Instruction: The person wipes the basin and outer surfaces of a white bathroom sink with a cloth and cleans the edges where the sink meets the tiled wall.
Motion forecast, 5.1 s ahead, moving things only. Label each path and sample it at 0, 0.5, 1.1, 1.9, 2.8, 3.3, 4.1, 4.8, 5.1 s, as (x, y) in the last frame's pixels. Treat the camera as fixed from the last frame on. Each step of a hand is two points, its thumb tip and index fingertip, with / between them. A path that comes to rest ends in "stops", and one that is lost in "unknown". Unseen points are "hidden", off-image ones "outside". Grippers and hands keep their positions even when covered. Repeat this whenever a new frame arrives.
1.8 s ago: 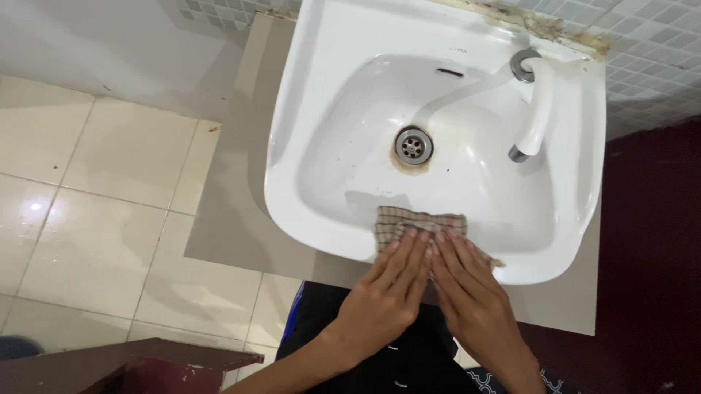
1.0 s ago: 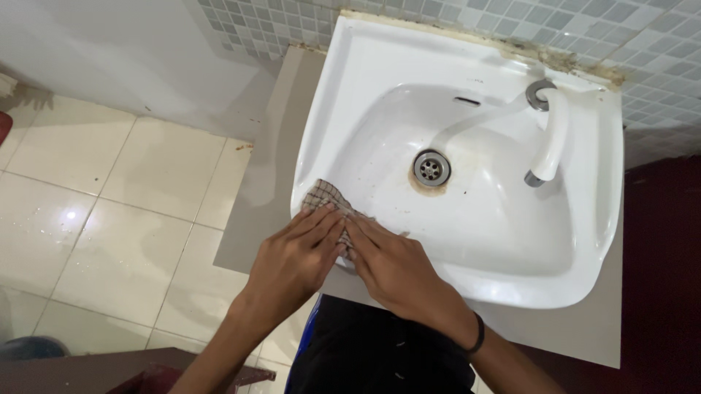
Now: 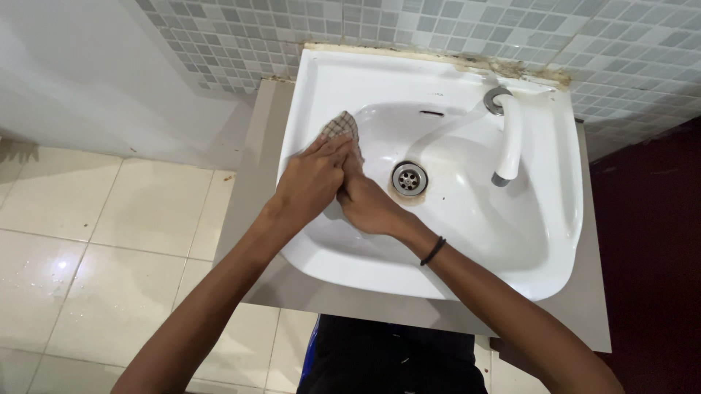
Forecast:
brown checkered cloth: (341, 136) (328, 163) (351, 118) (333, 189) (361, 152) (348, 178) (379, 232) (397, 242) (409, 230)
left hand: (331, 173)/(339, 163) (317, 202)/(327, 184) (338, 159)/(352, 139) (327, 217)/(327, 211) (353, 187)/(358, 159) (343, 212)/(340, 199) (384, 248)/(379, 247) (398, 258)/(392, 254) (402, 248)/(385, 261)
right hand: (342, 190)/(347, 140) (330, 221)/(330, 173) (340, 177)/(338, 138) (343, 233)/(336, 219) (358, 206)/(353, 187) (351, 216)/(355, 221) (383, 254)/(386, 236) (406, 269)/(409, 249) (410, 255)/(407, 233)

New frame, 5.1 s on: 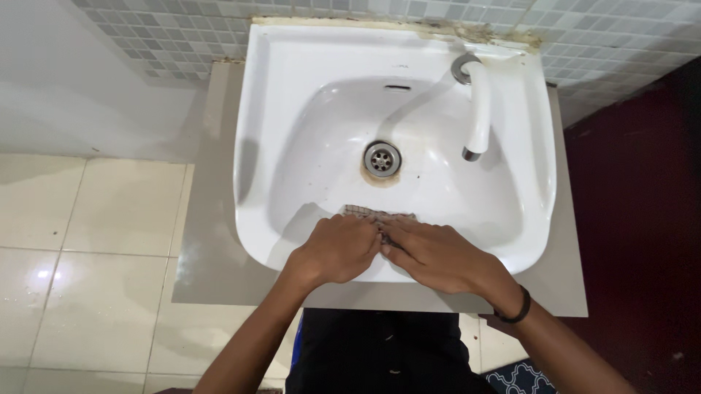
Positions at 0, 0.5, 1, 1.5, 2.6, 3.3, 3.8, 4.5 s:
brown checkered cloth: (380, 220) (427, 227) (465, 227) (432, 203) (403, 172) (399, 186) (403, 220) (362, 199)
left hand: (374, 239)/(359, 254) (429, 243)/(427, 238) (459, 248)/(453, 241) (422, 233)/(411, 237) (402, 225)/(397, 225) (403, 223)/(390, 226) (403, 239)/(406, 239) (342, 227)/(339, 229)
right hand: (382, 246)/(379, 223) (433, 245)/(434, 242) (474, 242)/(470, 240) (441, 230)/(434, 209) (415, 197)/(396, 181) (412, 219)/(407, 210) (417, 241)/(403, 228) (368, 228)/(359, 216)

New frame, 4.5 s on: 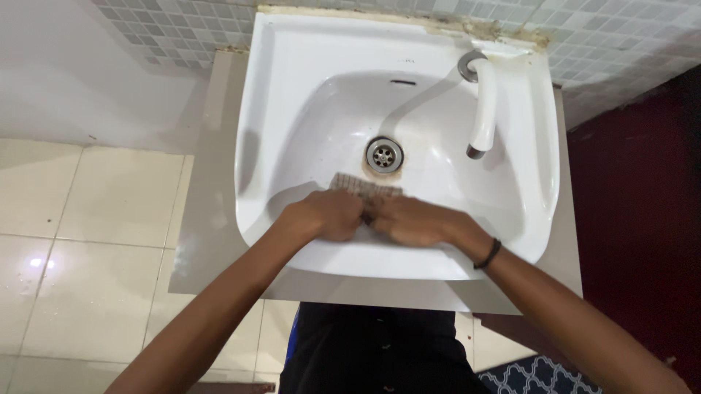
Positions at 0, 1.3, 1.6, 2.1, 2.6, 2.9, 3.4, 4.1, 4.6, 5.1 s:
brown checkered cloth: (366, 193) (357, 112) (395, 100) (451, 123) (433, 101) (373, 79) (307, 113) (340, 227) (342, 187) (396, 220)
left hand: (345, 220)/(342, 222) (339, 169)/(354, 124) (367, 145)/(387, 109) (437, 145)/(465, 115) (409, 129)/(434, 102) (345, 117)/(370, 83) (291, 148)/(302, 112) (332, 248)/(327, 233) (328, 217)/(322, 220) (387, 231)/(365, 237)
right hand: (372, 221)/(362, 210) (353, 170)/(359, 126) (378, 164)/(397, 118) (462, 189)/(471, 151) (426, 162)/(436, 119) (390, 138)/(384, 94) (331, 167)/(310, 124) (348, 258)/(342, 229) (343, 222)/(337, 192) (401, 237)/(396, 229)

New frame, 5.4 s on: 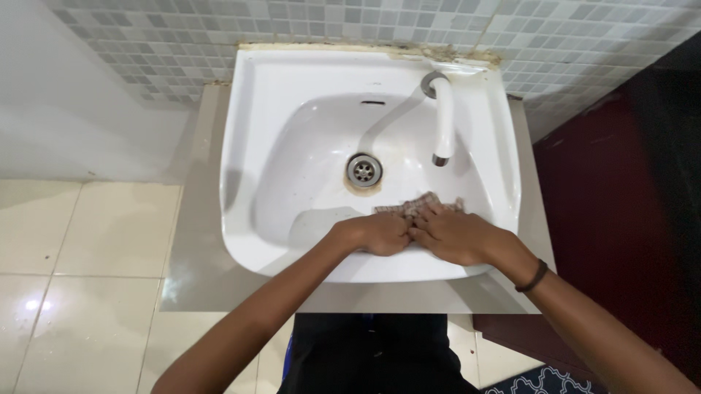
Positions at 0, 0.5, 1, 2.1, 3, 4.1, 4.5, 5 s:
brown checkered cloth: (416, 209) (425, 201) (463, 179) (368, 106) (424, 112) (394, 237) (427, 249) (417, 240)
left hand: (414, 234)/(400, 242) (406, 228)/(399, 230) (459, 229)/(460, 191) (352, 167)/(351, 117) (405, 147)/(423, 109) (373, 243)/(390, 238) (412, 255)/(414, 253) (409, 264)/(400, 259)
right hand: (409, 234)/(412, 220) (421, 223)/(425, 204) (454, 220)/(459, 182) (377, 144)/(364, 111) (427, 151)/(430, 117) (385, 268)/(394, 237) (418, 281)/(422, 245) (398, 284)/(417, 238)

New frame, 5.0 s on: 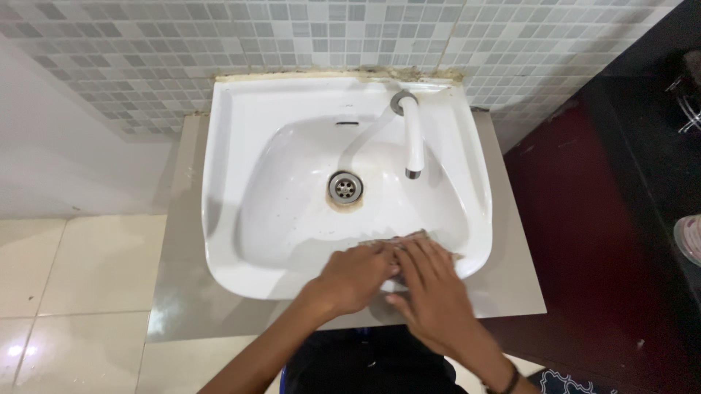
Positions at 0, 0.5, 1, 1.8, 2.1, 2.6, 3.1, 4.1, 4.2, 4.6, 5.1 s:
brown checkered cloth: (400, 250) (420, 251) (476, 186) (450, 96) (457, 105) (477, 207) (455, 247) (362, 221) (357, 213) (351, 240) (320, 240)
left hand: (394, 274)/(386, 269) (412, 292)/(415, 252) (471, 225)/(486, 184) (482, 121)/(467, 84) (490, 134)/(479, 96) (497, 250)/(503, 210) (438, 285)/(442, 247) (363, 248)/(359, 248) (356, 245)/(351, 246) (336, 245)/(324, 252) (309, 254)/(300, 257)
right hand: (384, 294)/(399, 247) (420, 311)/(432, 264) (495, 223)/(500, 191) (471, 115)/(461, 104) (480, 129)/(472, 114) (499, 244)/(500, 215) (457, 281)/(452, 252) (365, 241)/(356, 227) (368, 240)/(367, 230) (364, 245)/(354, 241) (320, 255)/(314, 239)

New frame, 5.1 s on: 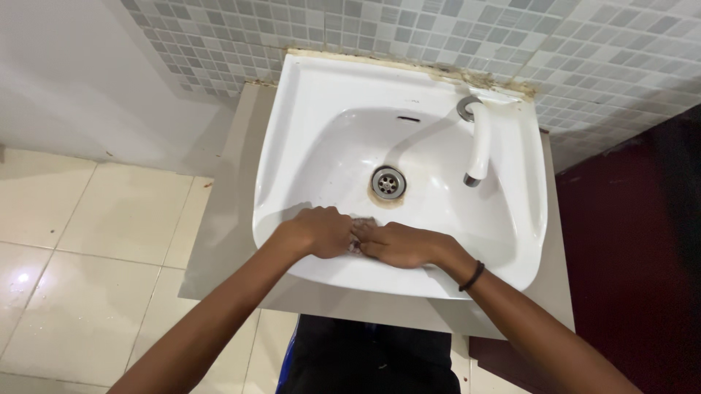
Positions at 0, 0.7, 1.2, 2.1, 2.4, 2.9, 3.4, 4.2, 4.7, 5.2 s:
brown checkered cloth: (359, 230) (358, 153) (327, 196) (342, 159) (350, 153) (360, 237) (289, 212) (329, 112) (302, 224) (319, 230)
left hand: (346, 242)/(335, 243) (351, 188)/(358, 152) (331, 228)/(324, 219) (331, 197)/(342, 160) (343, 193)/(351, 160) (350, 243)/(333, 252) (270, 238)/(280, 202) (319, 135)/(330, 108) (312, 253)/(306, 222) (304, 246)/(314, 225)
right hand: (359, 245)/(352, 228) (352, 196)/(347, 161) (343, 226)/(324, 210) (341, 205)/(329, 196) (349, 193)/(342, 166) (367, 245)/(358, 239) (284, 257)/(295, 207) (314, 160)/(326, 116) (332, 250)/(319, 234) (311, 248)/(306, 225)

